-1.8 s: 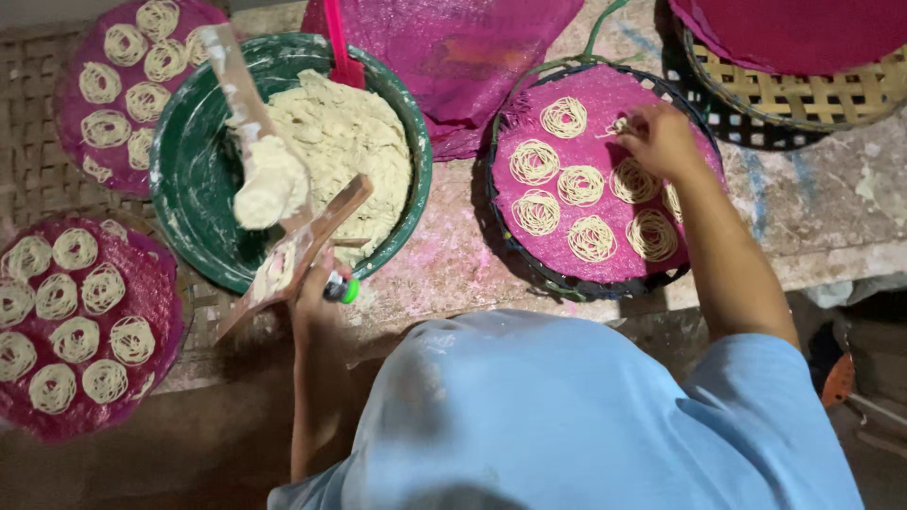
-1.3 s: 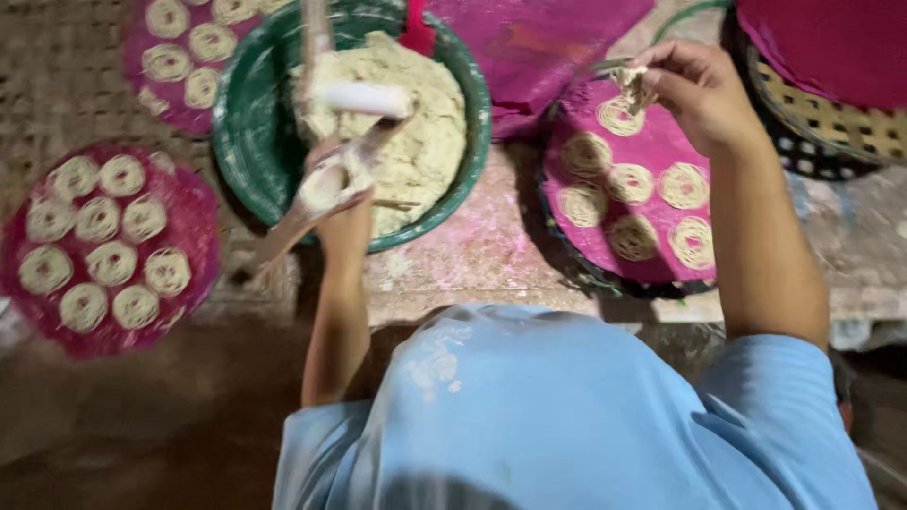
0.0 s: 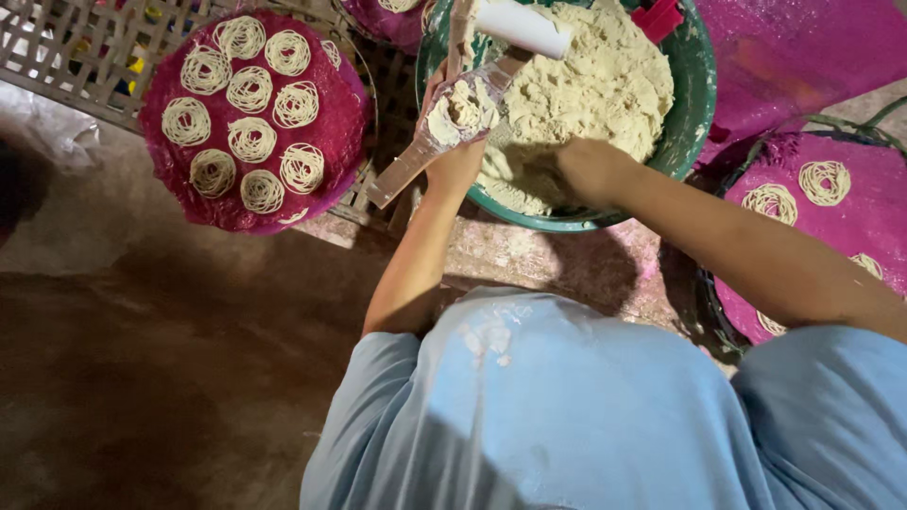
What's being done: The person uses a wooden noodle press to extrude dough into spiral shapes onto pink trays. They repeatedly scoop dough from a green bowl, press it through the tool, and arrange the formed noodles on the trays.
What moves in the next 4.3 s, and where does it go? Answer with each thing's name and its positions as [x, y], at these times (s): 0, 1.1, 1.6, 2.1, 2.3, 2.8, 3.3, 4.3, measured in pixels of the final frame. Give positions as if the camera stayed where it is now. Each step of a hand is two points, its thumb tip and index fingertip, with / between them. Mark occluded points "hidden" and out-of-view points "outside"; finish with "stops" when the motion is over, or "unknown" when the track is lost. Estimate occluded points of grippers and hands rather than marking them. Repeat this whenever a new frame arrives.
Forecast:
wooden noodle press: [465, 99] [558, 115] [557, 114] [540, 65] [519, 45] [515, 19] [503, 49] [472, 11]
flat wooden dough stick: hidden [624, 140] [613, 128] [600, 123] [593, 137] [590, 140] outside [604, 81]
left hand: [485, 105]/[465, 73] [563, 141]/[575, 85] [584, 116]/[611, 70] [539, 60]/outside [532, 70]/[542, 13] [537, 42]/outside [498, 114]/[519, 89] [512, 57]/[509, 18]
right hand: [555, 179]/[541, 167] [707, 162]/[695, 140] [673, 159]/[670, 142] [602, 142]/[611, 109] [614, 171]/[609, 142] [607, 159]/[605, 127] [757, 22]/outside [609, 99]/[600, 74]

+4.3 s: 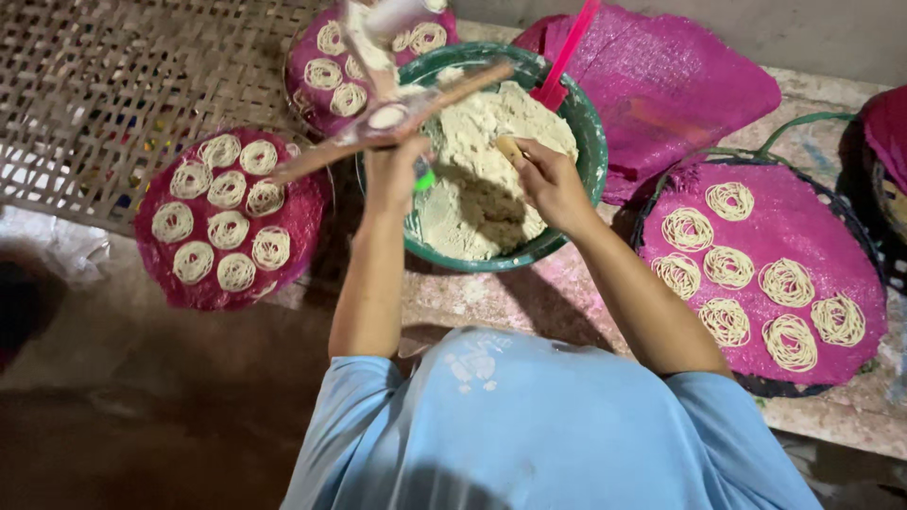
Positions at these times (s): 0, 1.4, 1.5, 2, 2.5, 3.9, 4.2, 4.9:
wooden noodle press: [387, 111] [404, 190] [421, 198] [701, 287] [762, 308] [829, 222] [825, 214] outside
flat wooden dough stick: [507, 147] [473, 174] stops
left hand: [425, 139]/[418, 111] [444, 224]/[446, 200] [460, 243]/[467, 222] [658, 298]/[691, 279] [758, 328]/[787, 308] [751, 121]/[770, 139] [746, 126]/[779, 144] [672, 170]/[681, 164]
right hand: [515, 160]/[505, 142] [573, 132]/[567, 111] [578, 133]/[583, 85] [834, 343]/outside [882, 360]/[819, 293] [878, 259]/[856, 308] [881, 250]/[856, 286] outside/[903, 315]

